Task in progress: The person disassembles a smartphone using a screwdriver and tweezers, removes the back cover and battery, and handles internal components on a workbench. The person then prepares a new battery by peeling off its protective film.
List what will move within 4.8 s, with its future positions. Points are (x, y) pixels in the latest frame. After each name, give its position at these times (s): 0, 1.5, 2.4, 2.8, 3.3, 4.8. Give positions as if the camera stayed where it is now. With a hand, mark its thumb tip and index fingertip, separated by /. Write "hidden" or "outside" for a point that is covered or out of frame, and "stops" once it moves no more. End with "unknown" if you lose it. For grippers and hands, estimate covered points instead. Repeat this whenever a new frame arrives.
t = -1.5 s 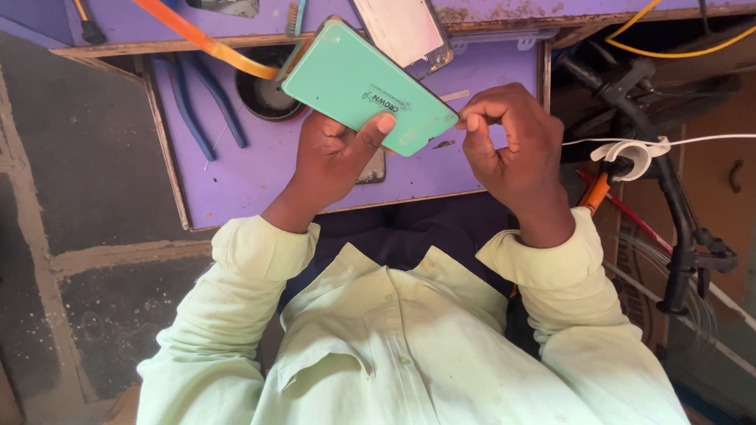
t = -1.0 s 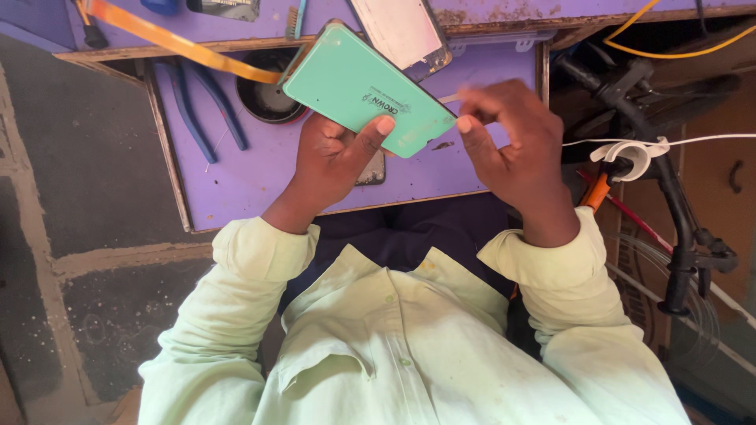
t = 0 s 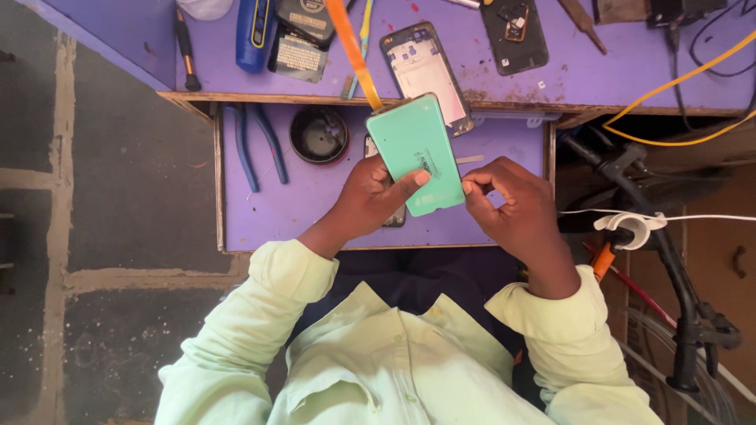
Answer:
mint green phone display panel with orange flex cable: (415, 155) (422, 161) (422, 161) (425, 165) (427, 167) (433, 173)
left hand: (422, 179)/(431, 167) (427, 183)/(436, 173) (427, 183)/(435, 171) (430, 185)/(436, 165) (432, 182)/(434, 139) (426, 178)/(434, 155)

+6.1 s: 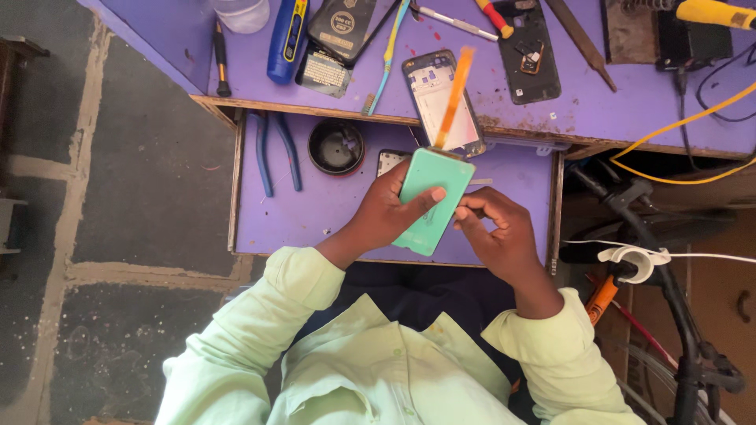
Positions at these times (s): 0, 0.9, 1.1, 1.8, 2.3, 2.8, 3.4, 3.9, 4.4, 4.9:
mint green phone display panel with orange flex cable: (432, 201) (434, 208) (437, 209) (428, 218) (431, 219) (435, 224) (435, 224) (438, 226) stops
left hand: (440, 193)/(445, 166) (446, 201)/(445, 176) (448, 203)/(442, 185) (437, 203)/(440, 184) (442, 210)/(446, 184) (446, 217)/(447, 196) (447, 216)/(452, 194) (449, 223)/(453, 203) stops
right hand: (458, 211)/(454, 207) (459, 208)/(465, 207) (459, 208)/(468, 208) (460, 212)/(465, 206) (460, 213)/(460, 210) (466, 210)/(474, 211) (472, 208)/(474, 212) (481, 202)/(479, 201) (480, 205)/(477, 206) (472, 211)/(484, 186)

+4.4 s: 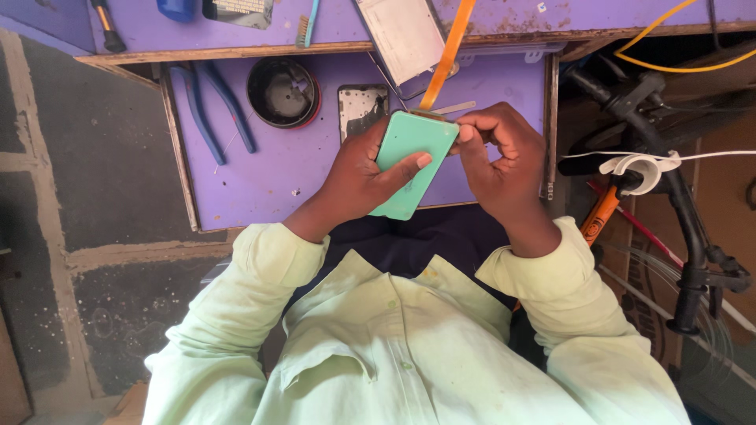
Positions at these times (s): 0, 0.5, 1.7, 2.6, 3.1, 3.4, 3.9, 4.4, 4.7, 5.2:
mint green phone display panel with orange flex cable: (411, 164) (413, 166) (412, 184) (424, 168) (427, 162) (432, 158) (425, 165) (428, 164) (431, 169) (414, 172)
left hand: (428, 158)/(428, 130) (424, 158)/(428, 130) (427, 176)/(433, 106) (427, 180)/(437, 135) (425, 175)/(437, 126) (414, 183)/(439, 134) (429, 174)/(437, 122) (424, 178)/(438, 130) (428, 182)/(444, 137) (419, 156)/(403, 81)
right hand: (461, 127)/(459, 128) (450, 138)/(464, 101) (444, 130)/(458, 118) (438, 133)/(448, 126) (444, 134)/(451, 129) (446, 137)/(456, 135) (448, 133)/(459, 127) (444, 138)/(453, 133) (447, 138)/(462, 139) (504, 97)/(495, 101)

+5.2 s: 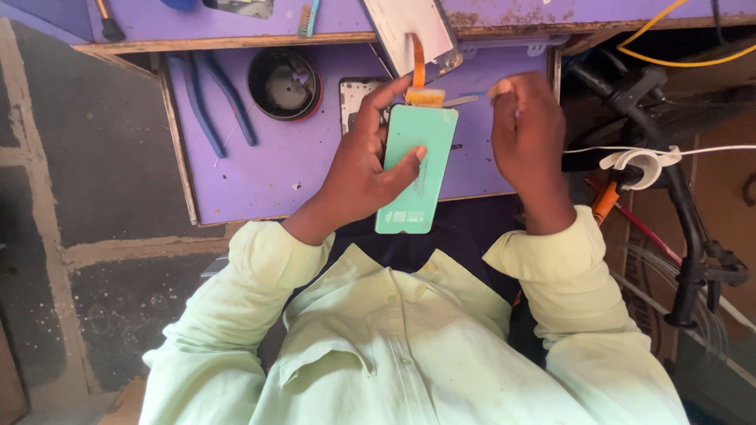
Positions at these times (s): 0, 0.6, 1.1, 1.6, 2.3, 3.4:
mint green phone display panel with orange flex cable: (416, 169) (428, 176) (425, 179) (425, 186) (424, 187) (424, 172)
small blue adhesive backing strip: (481, 93) (467, 97) (453, 100) stops
left hand: (422, 153)/(406, 76) (432, 164)/(427, 99) (430, 165)/(426, 96) (437, 174)/(439, 99) (435, 172)/(436, 103) (425, 161)/(413, 85)
right hand: (508, 93)/(498, 98) (447, 134)/(440, 103) (451, 133)/(436, 114) (455, 139)/(439, 120) (454, 150)/(437, 133) (446, 160)/(428, 129)

